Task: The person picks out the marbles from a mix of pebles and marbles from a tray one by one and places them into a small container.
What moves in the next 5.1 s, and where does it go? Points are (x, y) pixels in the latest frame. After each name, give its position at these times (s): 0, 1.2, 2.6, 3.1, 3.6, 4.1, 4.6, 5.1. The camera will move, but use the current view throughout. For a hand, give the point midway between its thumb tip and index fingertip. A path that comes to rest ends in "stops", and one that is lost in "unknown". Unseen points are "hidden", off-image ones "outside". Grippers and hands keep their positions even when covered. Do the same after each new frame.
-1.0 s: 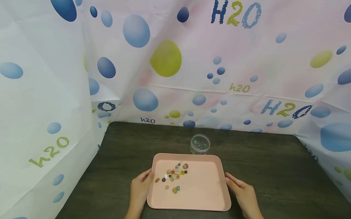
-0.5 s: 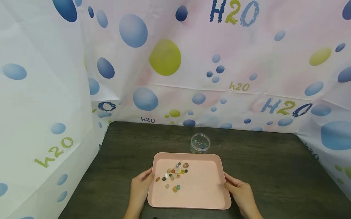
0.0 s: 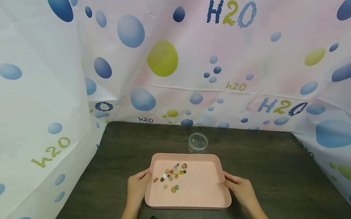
red-orange marble: (172, 172) (154, 165) (154, 168) stops
right hand: (222, 178) (220, 178) (222, 179) (221, 178) (201, 146) (161, 154) (153, 165) (151, 167)

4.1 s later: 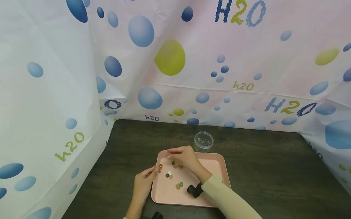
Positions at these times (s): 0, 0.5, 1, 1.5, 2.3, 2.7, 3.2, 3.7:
right hand: (167, 154) (160, 163) (158, 165) (173, 145) (204, 138) (200, 147) (199, 147) (202, 137)

